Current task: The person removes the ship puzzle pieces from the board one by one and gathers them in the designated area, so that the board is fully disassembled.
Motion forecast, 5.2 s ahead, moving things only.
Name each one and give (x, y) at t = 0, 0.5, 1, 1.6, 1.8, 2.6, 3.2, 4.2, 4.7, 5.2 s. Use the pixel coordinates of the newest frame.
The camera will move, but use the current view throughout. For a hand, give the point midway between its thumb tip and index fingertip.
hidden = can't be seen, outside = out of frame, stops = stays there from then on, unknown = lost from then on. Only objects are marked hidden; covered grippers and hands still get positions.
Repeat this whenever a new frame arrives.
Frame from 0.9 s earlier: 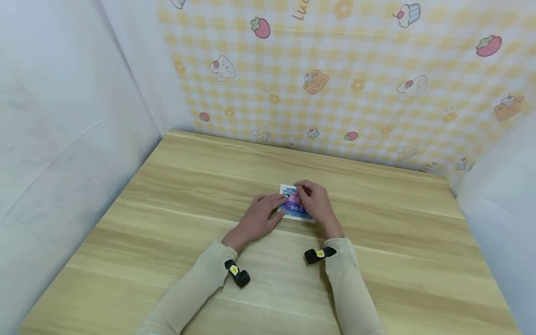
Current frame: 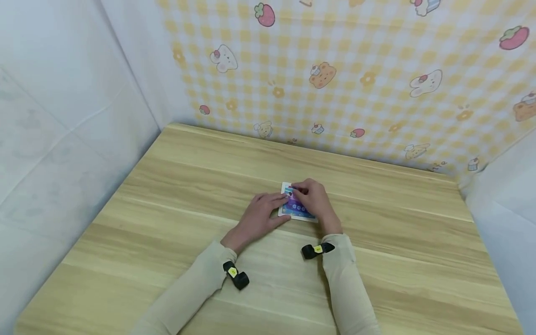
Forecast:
light blue striped corner puzzle piece: (288, 190) (288, 190) (288, 189) (287, 188) (288, 187) (289, 188) (306, 186) (335, 201) stops
right hand: (290, 188) (288, 188) (289, 186) (288, 185) (287, 185) (289, 184) (308, 183) (336, 198) (337, 198) (339, 194)

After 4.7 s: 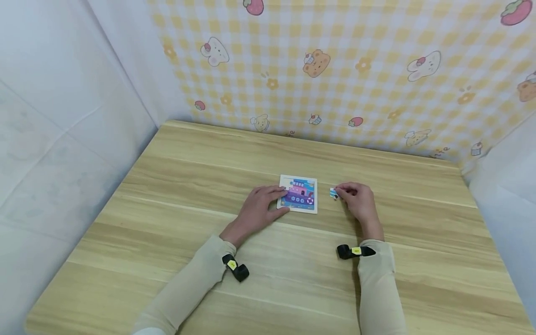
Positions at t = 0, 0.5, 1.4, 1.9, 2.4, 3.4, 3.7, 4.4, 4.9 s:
right hand: (336, 190) (338, 186) (334, 182) (293, 178) (290, 181) (290, 183) (290, 182) (295, 181) (299, 181)

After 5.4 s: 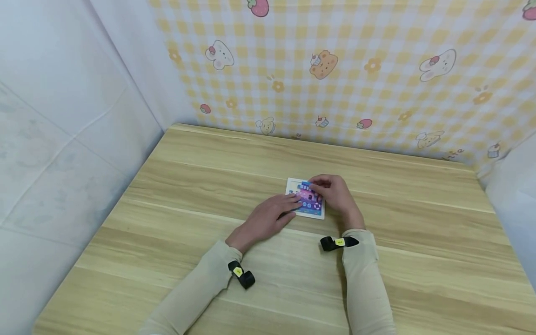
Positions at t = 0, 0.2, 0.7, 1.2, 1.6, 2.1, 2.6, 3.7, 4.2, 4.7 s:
blue puzzle piece with white windows: (306, 186) (307, 184) (316, 185) (365, 205) stops
right hand: (307, 184) (308, 183) (321, 183) (371, 202) (371, 202) (371, 202) (374, 198) (313, 187) (311, 195) (311, 195)

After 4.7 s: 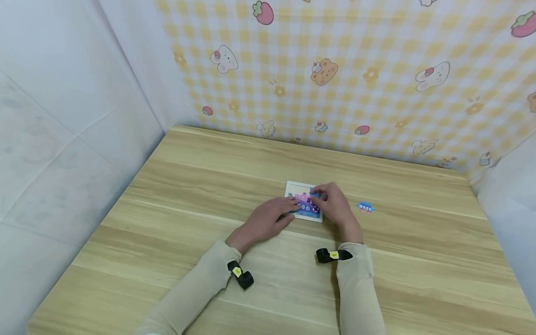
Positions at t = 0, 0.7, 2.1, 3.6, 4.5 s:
blue sky corner puzzle piece: (316, 194) (315, 192) (318, 190) (394, 212) (392, 213)
right hand: (309, 197) (310, 196) (317, 187) (398, 209) (402, 206)

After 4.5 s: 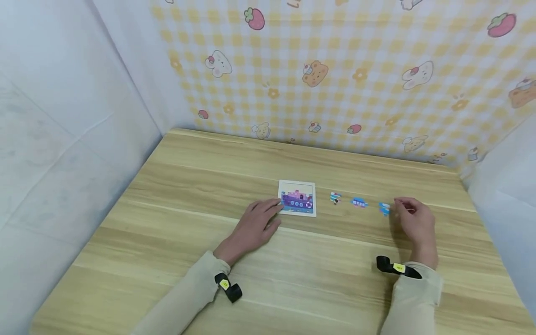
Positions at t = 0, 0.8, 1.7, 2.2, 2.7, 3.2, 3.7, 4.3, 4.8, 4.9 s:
purple ship bow puzzle piece: (286, 195) (286, 195) (287, 194) (287, 195) (286, 195) (287, 194) (312, 197) (335, 212) stops
right hand: (393, 201) (284, 189) (282, 195) (284, 195) (286, 194) (287, 191) (311, 197) (336, 211) stops

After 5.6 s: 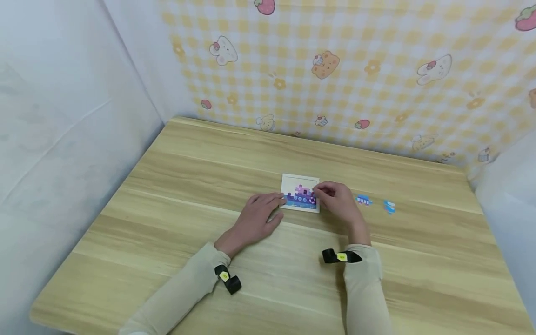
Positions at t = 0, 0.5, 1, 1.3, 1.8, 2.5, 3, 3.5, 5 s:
pink ship cabin puzzle piece: (301, 191) (301, 190) (302, 190) (303, 189) (302, 191) (358, 206) (364, 217) stops
right hand: (313, 191) (298, 187) (296, 191) (296, 189) (299, 188) (359, 202) (366, 214) (367, 214) (305, 196)

